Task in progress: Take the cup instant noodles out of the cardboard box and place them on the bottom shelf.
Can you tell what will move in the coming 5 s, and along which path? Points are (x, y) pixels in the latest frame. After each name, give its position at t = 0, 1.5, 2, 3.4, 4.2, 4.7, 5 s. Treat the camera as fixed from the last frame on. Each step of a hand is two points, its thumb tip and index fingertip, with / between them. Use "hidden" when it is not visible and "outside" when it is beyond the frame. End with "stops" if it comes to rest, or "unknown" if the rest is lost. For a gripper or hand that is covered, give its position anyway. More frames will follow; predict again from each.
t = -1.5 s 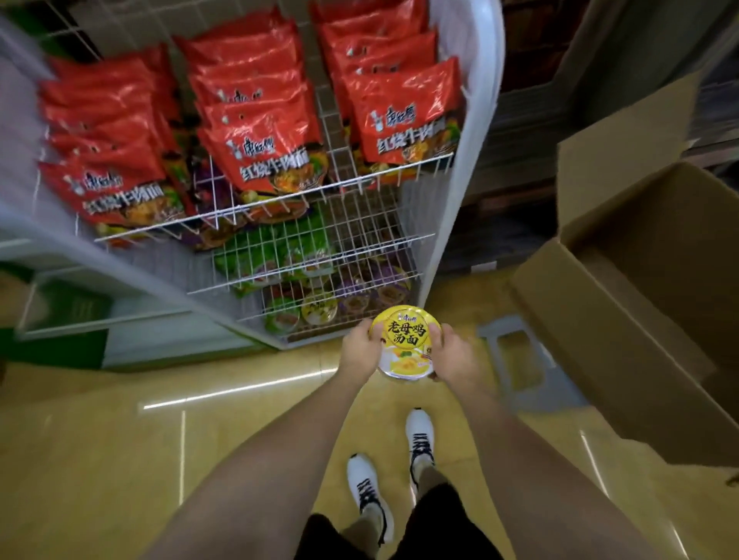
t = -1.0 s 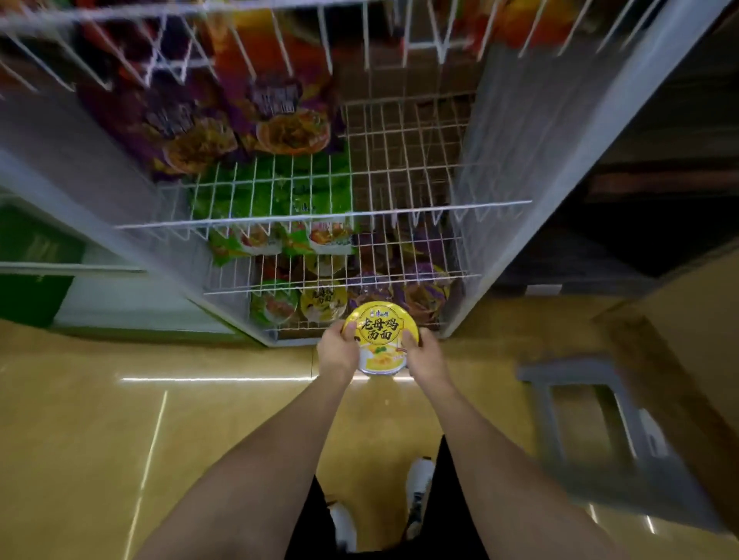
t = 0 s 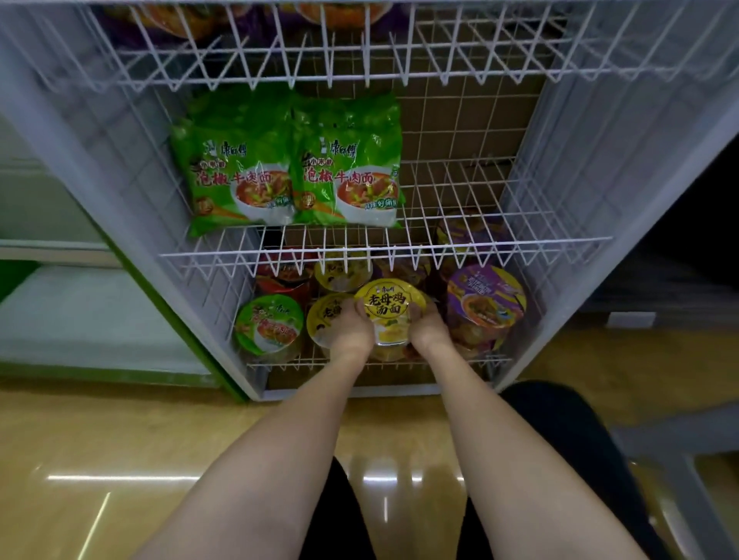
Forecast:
yellow-lidded noodle cup: (390, 311) (338, 264) (339, 256) (345, 252) stops
purple-lidded noodle cup: (486, 299) (486, 299) (486, 299) (486, 299) (463, 293) (409, 283) (416, 274)
left hand: (354, 299)/(357, 313) (330, 271)/(316, 282) (314, 274)/(311, 279) (407, 304)/(417, 297) (422, 306)/(428, 294) (396, 298)/(382, 282) (408, 289)/(386, 273)
right hand: (416, 301)/(420, 302) (350, 263)/(352, 290) (362, 276)/(356, 283) (438, 324)/(432, 314) (464, 333)/(486, 316) (423, 300)/(441, 301) (436, 286)/(437, 293)

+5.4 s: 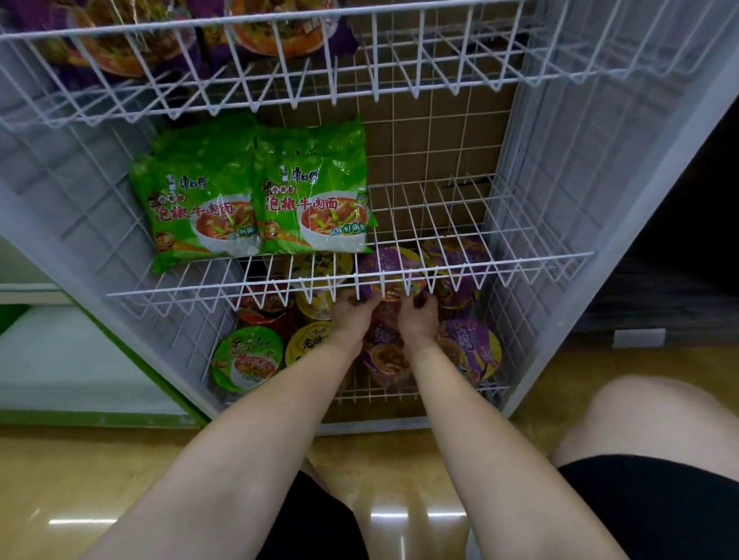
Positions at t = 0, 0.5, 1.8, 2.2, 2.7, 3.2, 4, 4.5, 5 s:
purple-lidded noodle cup: (390, 277) (389, 271) (406, 245) (406, 245) hidden hidden hidden hidden hidden
left hand: (379, 293)/(364, 293) (376, 293)/(371, 296) (436, 331)/(436, 335) (480, 143)/(509, 134) unknown
right hand: (410, 292)/(420, 292) (401, 298)/(410, 299) (461, 336)/(458, 337) (576, 127)/(570, 148) unknown

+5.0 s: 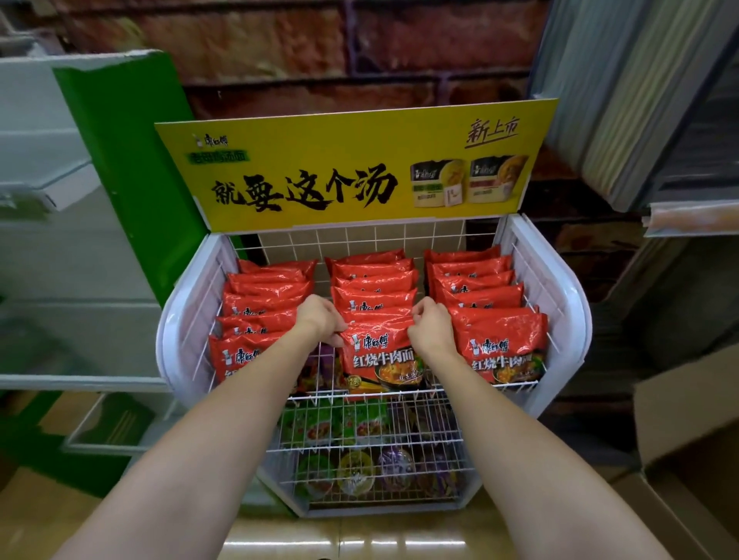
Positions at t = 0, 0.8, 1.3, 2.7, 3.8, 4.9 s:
left hand: (345, 326)/(344, 326) (327, 301)/(328, 288) (324, 291)/(331, 288) (326, 264)/(318, 258) (269, 287)/(271, 290) (229, 316)/(238, 317)
right hand: (423, 325)/(415, 317) (423, 288)/(419, 278) (415, 281)/(416, 273) (401, 250)/(411, 240) (324, 297)/(320, 295) (290, 316)/(298, 301)

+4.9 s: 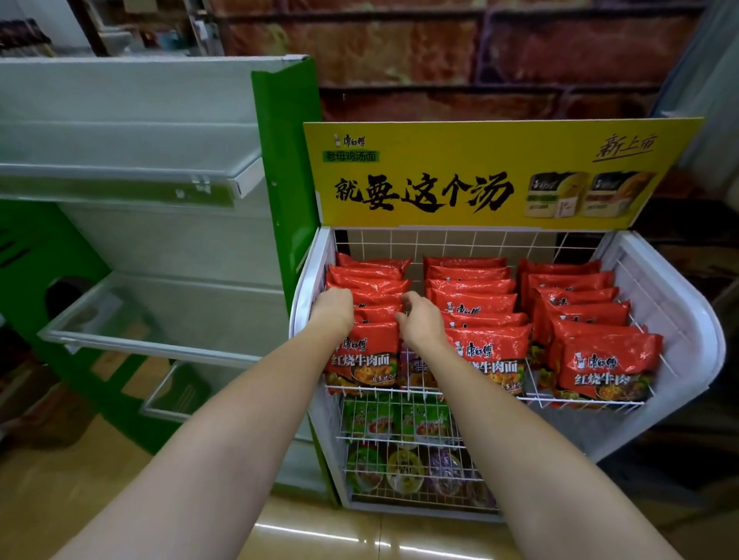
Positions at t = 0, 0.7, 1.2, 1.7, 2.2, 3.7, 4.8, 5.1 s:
left hand: (338, 306)/(343, 307) (337, 287)/(340, 280) (336, 277)/(342, 267) (334, 270)/(343, 259) (333, 267)/(343, 265) (528, 296)/(537, 294) (567, 352)/(554, 344) (553, 347)/(549, 346)
right hand: (394, 312)/(400, 298) (400, 294)/(400, 293) (402, 280)/(406, 272) (403, 272)/(401, 260) (409, 269)/(404, 267) (581, 293)/(574, 292) (628, 330)/(614, 326) (642, 330)/(632, 322)

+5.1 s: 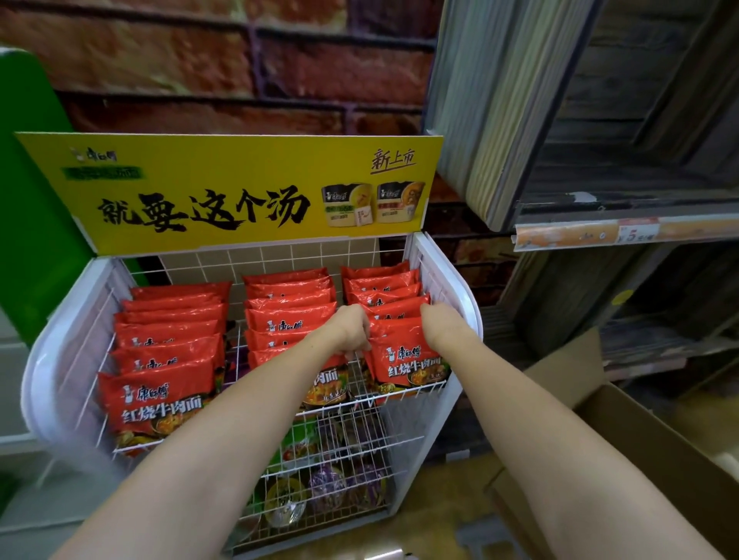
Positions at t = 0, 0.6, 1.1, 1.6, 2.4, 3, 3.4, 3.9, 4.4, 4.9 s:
left hand: (366, 348)/(363, 348) (356, 314)/(366, 313) (364, 324)/(370, 322) (361, 308)/(362, 304) (354, 290)/(361, 286) (350, 289)/(356, 289) (345, 280)/(352, 278) (340, 271)/(344, 265) (329, 271)/(333, 268) (340, 275)/(342, 271)
right hand: (433, 318)/(429, 313) (426, 311)/(421, 308) (428, 306)/(423, 304) (421, 294)/(415, 286) (413, 282)/(406, 272) (414, 278)/(408, 277) (410, 270)/(402, 266) (406, 262)/(395, 253) (402, 263)/(396, 258) (394, 272)/(386, 263)

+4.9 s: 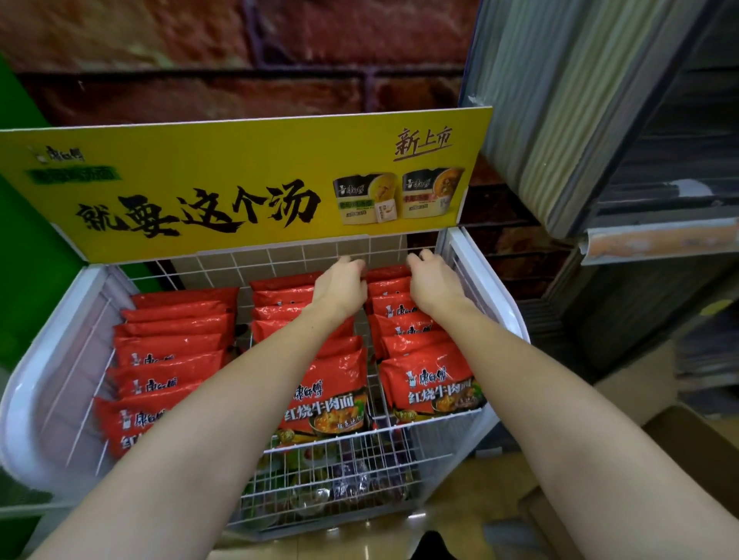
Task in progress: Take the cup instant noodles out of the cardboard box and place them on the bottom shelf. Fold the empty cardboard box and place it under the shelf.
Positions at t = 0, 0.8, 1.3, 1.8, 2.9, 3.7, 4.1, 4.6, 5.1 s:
open cardboard box: (670, 450) (670, 450) (670, 450) (670, 450) outside outside outside stops
left hand: (359, 279)/(362, 274) (383, 364)/(382, 364) (496, 525)/(494, 525) outside (578, 497)/(574, 490) (569, 501)/(566, 504) (572, 528)/(575, 532) (570, 539)/(574, 546) (570, 548)/(580, 547)
right hand: (422, 276)/(414, 263) (426, 360)/(419, 344) (537, 529)/(533, 514) outside (622, 533)/(615, 525) (606, 531)/(599, 518) outside/(594, 559) outside outside

